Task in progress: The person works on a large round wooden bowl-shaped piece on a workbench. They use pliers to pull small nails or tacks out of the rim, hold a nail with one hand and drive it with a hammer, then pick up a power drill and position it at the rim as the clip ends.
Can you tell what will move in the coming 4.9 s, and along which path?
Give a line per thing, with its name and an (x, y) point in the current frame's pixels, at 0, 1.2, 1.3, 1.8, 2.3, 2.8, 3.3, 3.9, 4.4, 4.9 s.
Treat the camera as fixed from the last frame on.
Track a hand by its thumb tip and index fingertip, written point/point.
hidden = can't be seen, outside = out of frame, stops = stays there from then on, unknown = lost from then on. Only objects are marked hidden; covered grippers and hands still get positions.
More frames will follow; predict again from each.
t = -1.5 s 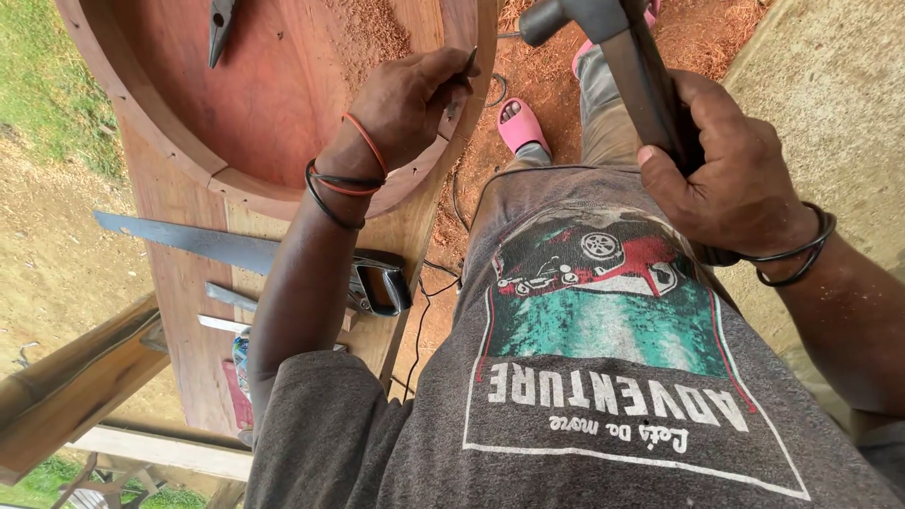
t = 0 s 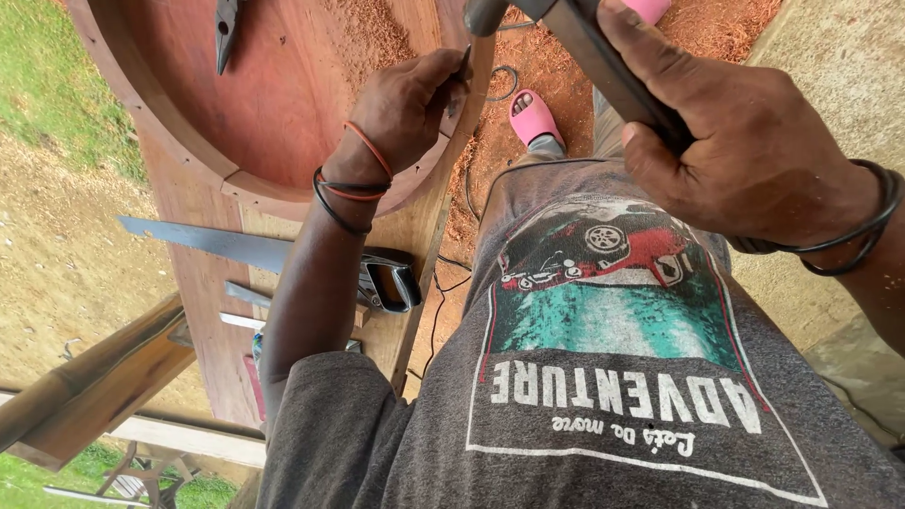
claw hammer: (615, 73) (666, 55) (703, 56) (661, 67) (613, 83) (706, 55) (636, 63) (652, 71) (580, 97) (805, 48)
thin metal nail punch: (464, 65) (448, 63) (446, 60) (458, 69) (460, 73) (463, 78) (456, 79) (444, 80) (452, 85) (455, 88)
left hand: (454, 84)/(466, 67) (444, 86)/(457, 69) (442, 84)/(454, 69) (450, 90)/(465, 75) (447, 95)/(464, 71) (451, 97)/(465, 76) (441, 96)/(456, 78) (437, 100)/(453, 79) (446, 103)/(457, 82) (448, 105)/(457, 81)
right hand: (630, 136)/(614, 13) (663, 119)/outside (680, 107)/outside (659, 133)/outside (628, 149)/(629, 14) (683, 108)/outside (644, 121)/outside (652, 131)/outside (609, 157)/(591, 39) (734, 119)/outside

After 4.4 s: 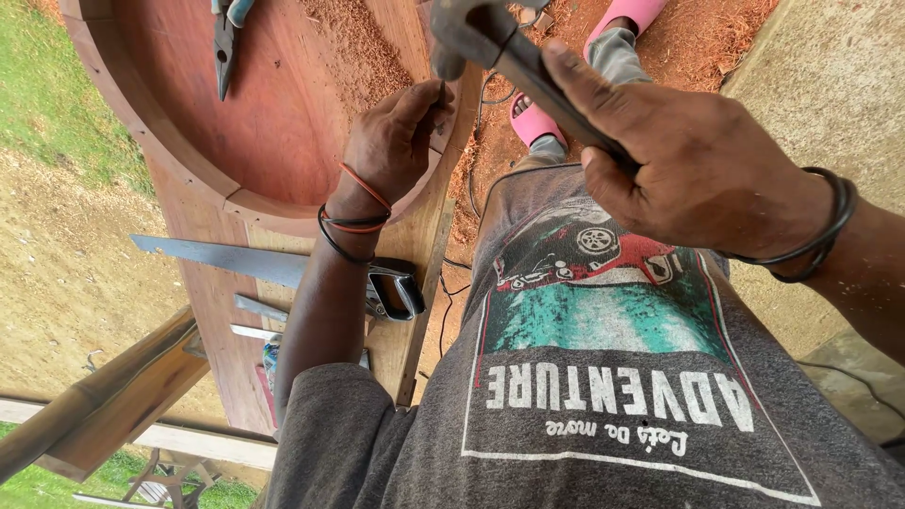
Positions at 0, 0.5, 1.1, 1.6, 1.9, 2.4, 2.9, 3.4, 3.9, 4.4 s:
claw hammer: (559, 102) (767, 47) (665, 52) (617, 74) (595, 87) (557, 108) (566, 104) (547, 103) (656, 52) (698, 65)
thin metal nail punch: (440, 93) (443, 96) (412, 87) (432, 95) (437, 97) (442, 97) (445, 96) (446, 103) (405, 86) (387, 121)
left hand: (436, 111)/(445, 90) (438, 113)/(445, 89) (423, 104)/(430, 100) (429, 113)/(440, 98) (435, 113)/(443, 97) (439, 112)/(446, 91) (443, 113)/(446, 90) (439, 118)/(447, 95) (409, 102)/(412, 80) (373, 123)/(383, 94)
right hand: (592, 159)/(563, 46) (707, 118)/outside (654, 108)/outside (622, 139)/outside (611, 146)/(593, 6) (590, 164)/(555, 49) (601, 160)/(566, 40) (588, 160)/(548, 54) (653, 115)/outside (687, 109)/outside

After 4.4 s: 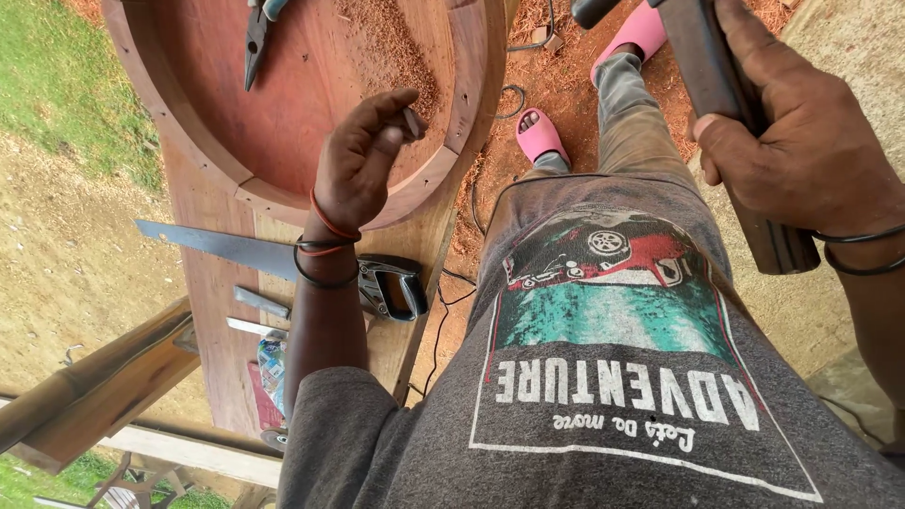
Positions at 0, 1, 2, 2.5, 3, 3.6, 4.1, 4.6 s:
claw hammer: (714, 85) (691, 94) (588, 106) (593, 98) (618, 90) (625, 78) (702, 78) (590, 94)
thin metal nail punch: (412, 122) (463, 92) (463, 93) (464, 91) (467, 96) (468, 99) (460, 100) (466, 107)
left hand: (399, 122)/(410, 95) (460, 103)/(465, 91) (459, 106)/(464, 91) (459, 109)/(465, 95) (460, 113)/(469, 101) (455, 117)/(467, 104) (454, 116)/(463, 105) (458, 125)/(465, 112)
right hand: (701, 125)/outside (680, 132)/(687, 17) (602, 162)/(584, 35) (607, 152)/(589, 14) (622, 152)/(603, 32) (636, 138)/(624, 18) (685, 128)/(704, 115) (615, 168)/(609, 52)

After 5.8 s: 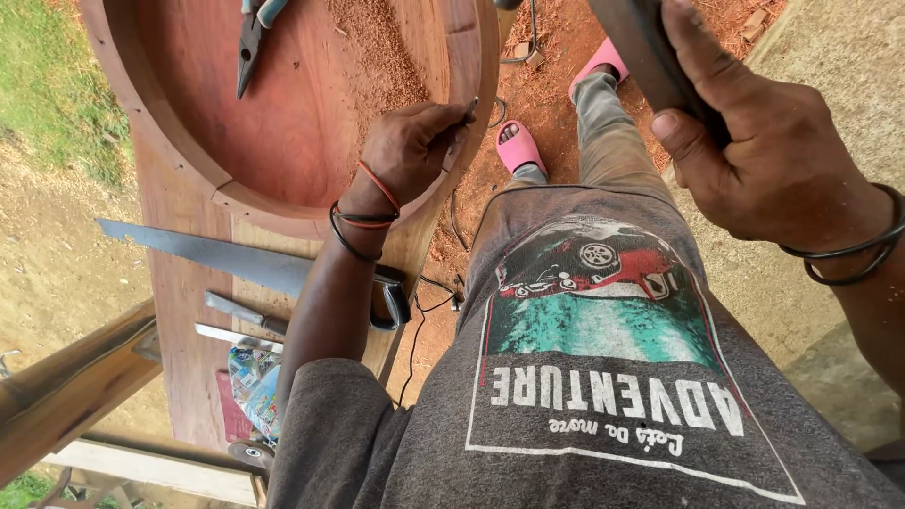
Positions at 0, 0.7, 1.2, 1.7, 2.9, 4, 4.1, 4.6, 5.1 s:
claw hammer: (658, 64) (648, 87) (617, 99) (672, 90) outside outside outside outside (446, 21)
thin metal nail punch: (470, 113) (468, 112) (467, 115) (468, 113) (434, 172) (431, 155) (436, 155) (446, 142) (444, 135)
left hand: (458, 127)/(469, 114) (459, 131)/(466, 119) (457, 133)/(465, 118) (455, 134)/(465, 118) (445, 167)/(432, 161) (443, 140)/(428, 141) (446, 141)/(429, 143) (454, 144)/(431, 148) (458, 133)/(427, 141)
right hand: (658, 132)/(675, 17) (651, 150)/(664, 46) (632, 173)/(634, 68) (666, 147)/(690, 29) outside outside outside outside (476, 48)/(475, 26)

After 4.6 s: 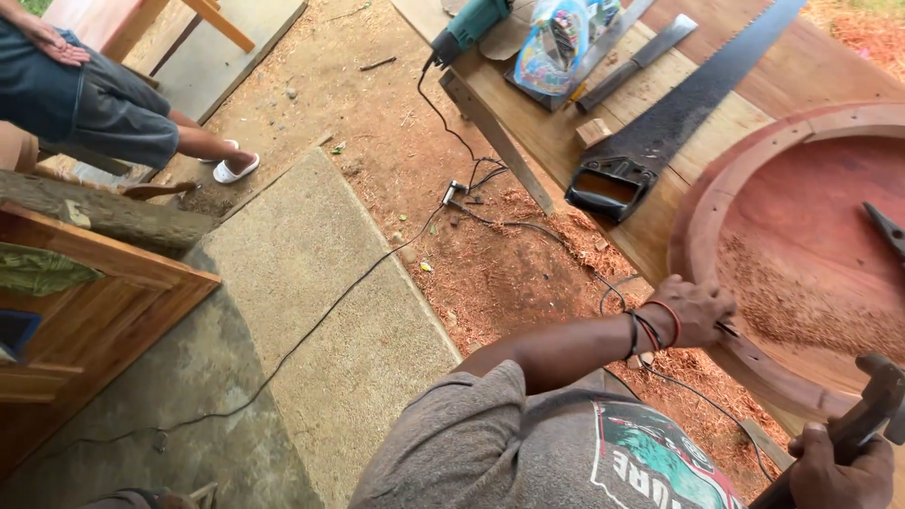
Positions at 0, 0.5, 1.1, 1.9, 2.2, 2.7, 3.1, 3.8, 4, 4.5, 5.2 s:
claw hammer: (848, 431) (831, 389) (826, 408) (769, 389) (767, 392) (771, 393) (783, 404) outside outside outside outside
thin metal nail punch: (727, 329) (731, 329) (720, 339) (710, 332) (710, 334) (709, 334) (708, 336) (692, 371) (697, 372) (720, 378) (635, 366)
left hand: (724, 335)/(726, 313) (729, 342)/(730, 312) (717, 331)/(730, 317) (704, 323)/(739, 311) (705, 324)/(738, 312) (701, 324)/(738, 312) (705, 339)/(741, 321) (691, 368)/(738, 335) (692, 374)/(731, 333) (714, 387)/(718, 330) (673, 369)/(642, 367)
right hand: (814, 428)/(825, 439) (793, 393)/(809, 402) (791, 407)/(828, 387) (749, 405)/(773, 375) (747, 402)/(769, 375) (751, 404)/(770, 382) (761, 420)/(786, 399) outside outside outside outside

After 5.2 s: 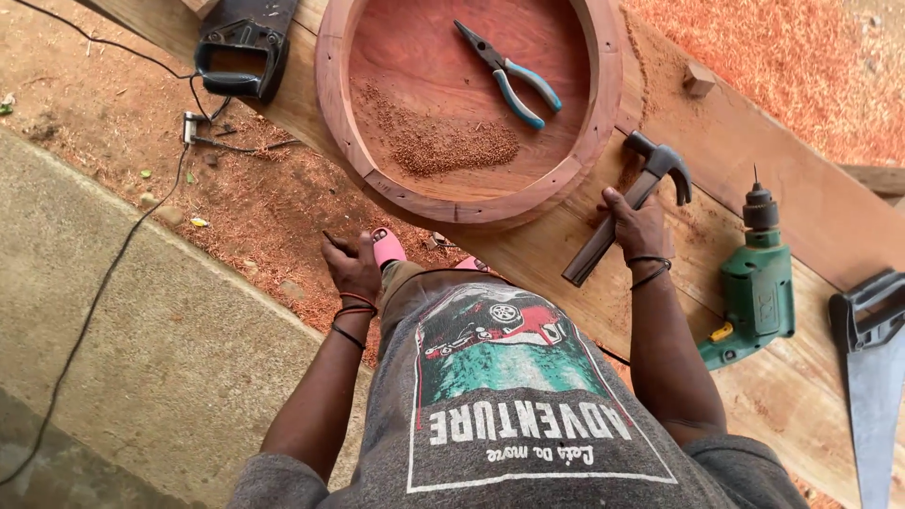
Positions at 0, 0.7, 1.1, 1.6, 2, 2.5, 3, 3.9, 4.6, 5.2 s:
claw hammer: (633, 195) (618, 208) stops
thin metal nail punch: (335, 242) (375, 232) (318, 197) (284, 150) (310, 163) (281, 151) (333, 168) hidden hidden (248, 92)
round wooden bowl: (470, 82) (476, 79) (471, 81) (441, 81) (439, 85) (442, 89) (440, 84) (454, 89) (450, 94) (437, 61)
left hand: (368, 232)/(346, 240) (408, 212)/(406, 220) (354, 175)/(338, 191) (329, 162)/(293, 135) (357, 176)/(298, 136) (314, 148)/(293, 144) (374, 184)/(293, 137) (356, 114)/(312, 44) (360, 174)/(361, 142) (247, 107)/(256, 99)
right hand: (610, 190)/(615, 196) (558, 201)/(567, 163) (522, 224)/(536, 202) (413, 231)/(434, 215) (489, 227)/(485, 191) (493, 230)/(486, 194) (481, 221)/(482, 198) (406, 210)/(418, 186) (381, 201)/(396, 174) (345, 165)/(367, 159)

